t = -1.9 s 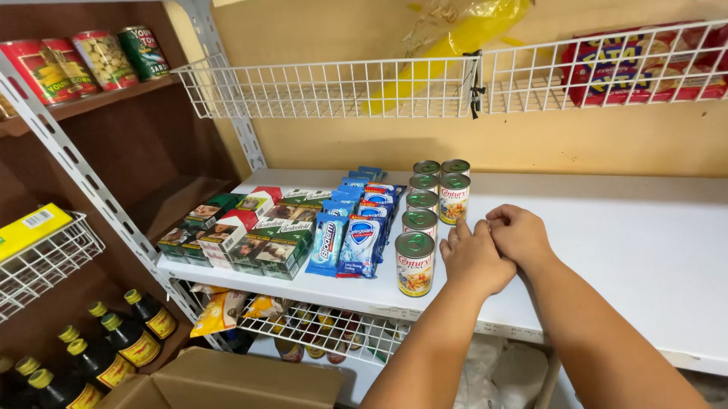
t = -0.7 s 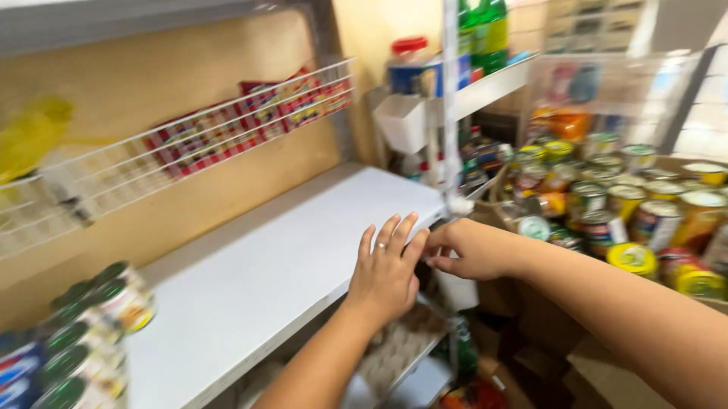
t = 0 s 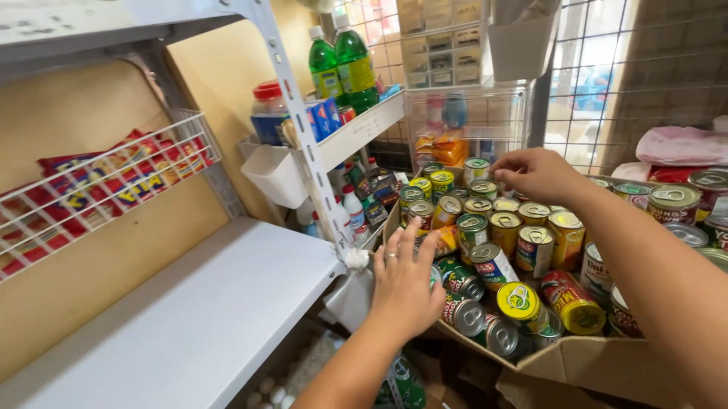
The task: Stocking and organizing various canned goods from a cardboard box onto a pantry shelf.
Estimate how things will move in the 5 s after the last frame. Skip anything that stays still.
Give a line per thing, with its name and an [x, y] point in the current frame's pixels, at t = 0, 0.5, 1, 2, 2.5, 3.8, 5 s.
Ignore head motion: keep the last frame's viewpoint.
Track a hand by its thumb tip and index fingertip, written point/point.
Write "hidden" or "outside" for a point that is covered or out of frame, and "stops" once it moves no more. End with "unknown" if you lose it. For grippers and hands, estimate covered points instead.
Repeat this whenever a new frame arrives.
Century Tuna can with green lid: [477, 172] [477, 172] [474, 163] [436, 217] [437, 289] outside outside
Century Tuna can with green lid: [505, 182] [505, 182] [504, 181] [518, 246] [527, 275] hidden hidden
left hand: [437, 283]/[434, 232] [488, 211]/[476, 181] [484, 177]/[475, 164] [435, 213]/[420, 211] [418, 286]/[404, 284] outside/[232, 398] outside
right hand: [498, 176]/[492, 174] [509, 192]/[507, 163] [504, 195]/[511, 185] [501, 246]/[497, 220] [472, 304]/[466, 278] outside outside

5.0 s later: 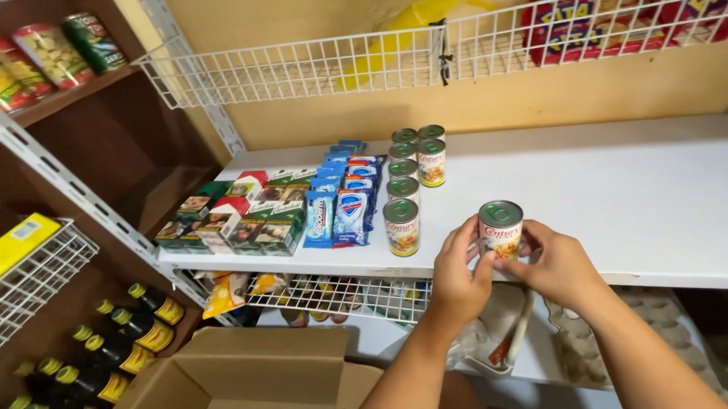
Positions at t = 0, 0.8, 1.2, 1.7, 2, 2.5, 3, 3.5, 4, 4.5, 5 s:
Century Tuna can with green lid: [499, 231] [456, 200] [434, 184] [432, 180] stops
left hand: [491, 253]/[477, 214] [479, 247]/[460, 212] [477, 228]/[449, 199] [478, 228]/[446, 194] [478, 227]/[449, 193] [476, 226]/[447, 193] [481, 227]/[454, 193] [480, 225]/[453, 191] [479, 225]/[454, 191] [482, 228]/[457, 196] [490, 227]/[457, 193]
right hand: [497, 262]/[509, 236] [468, 213]/[469, 194] [450, 200]/[450, 179] [453, 204]/[450, 188] [454, 204]/[449, 189] [454, 202]/[446, 185] [452, 203]/[445, 185] [453, 204]/[444, 185] [452, 204]/[444, 187] [450, 208]/[444, 189] [461, 208]/[455, 194]

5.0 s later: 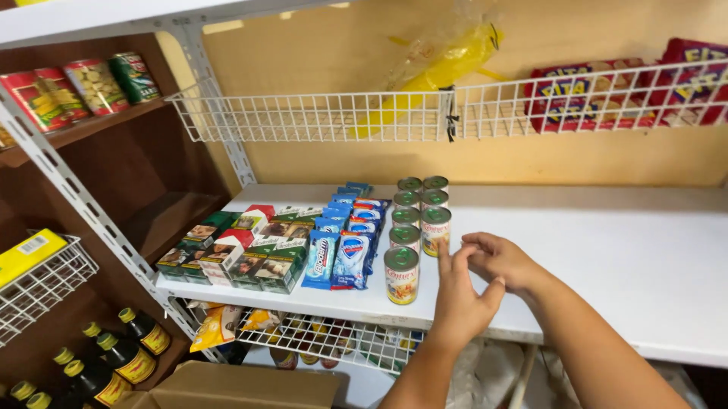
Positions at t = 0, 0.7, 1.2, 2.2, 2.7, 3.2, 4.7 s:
Century Tuna can with green lid: hidden hidden hidden hidden outside outside [707, 401]
left hand: [502, 281]/[470, 245] [671, 359]/[668, 312] outside outside outside outside outside/[661, 396]
right hand: [469, 257]/[463, 243] [714, 372]/[688, 329] outside unknown

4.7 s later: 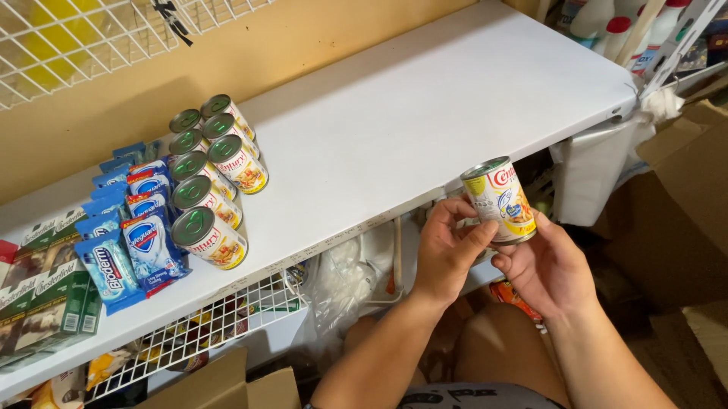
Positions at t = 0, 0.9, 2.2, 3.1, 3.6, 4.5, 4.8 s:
Century Tuna can with green lid: [499, 201] [399, 187] [268, 206] [253, 206] stops
left hand: [488, 227]/[473, 214] [389, 225]/[375, 216] [321, 270]/[284, 243] [316, 274]/[276, 241] stops
right hand: [544, 217]/[506, 205] [428, 190]/[405, 198] [276, 233]/[284, 199] [291, 221]/[274, 202] stops

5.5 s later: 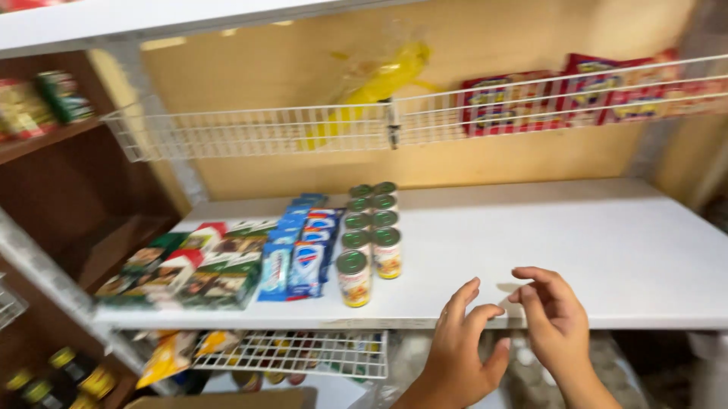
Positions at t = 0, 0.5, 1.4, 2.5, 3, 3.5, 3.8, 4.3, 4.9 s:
Century Tuna can with green lid: hidden outside outside outside outside outside [668, 377] [598, 336] [496, 312]
left hand: [505, 345]/[498, 311] outside outside outside outside [663, 386]/outside [612, 370]/[648, 375] [600, 373]/[566, 336] [493, 350]/[463, 311]
right hand: [526, 290]/[519, 273] outside outside outside outside outside [712, 403]/outside [612, 375]/[616, 341] [497, 343]/[496, 310]

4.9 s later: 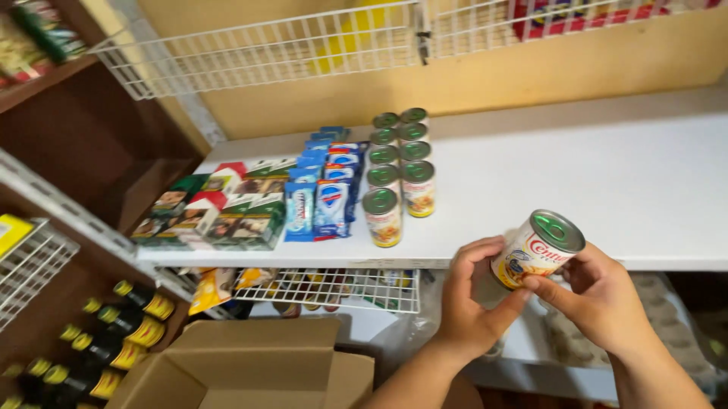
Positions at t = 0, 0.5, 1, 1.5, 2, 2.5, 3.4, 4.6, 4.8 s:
Century Tuna can with green lid: [537, 250] [435, 229] [424, 223] [414, 223] [412, 220] [411, 223] [467, 214] hidden hidden
Century Tuna can with green lid: [382, 217] [390, 221] [389, 218] [384, 221] [382, 220] [377, 225] [435, 213] hidden hidden
left hand: [528, 290]/[497, 248] [386, 238]/[359, 216] [396, 239]/[367, 207] [393, 240]/[363, 211] [393, 241]/[363, 211] [392, 244]/[361, 211] outside outside outside
right hand: [533, 283]/[535, 249] [433, 252]/[439, 226] [431, 250]/[439, 218] [423, 248]/[432, 217] [424, 245]/[432, 212] [423, 251]/[435, 211] outside outside outside

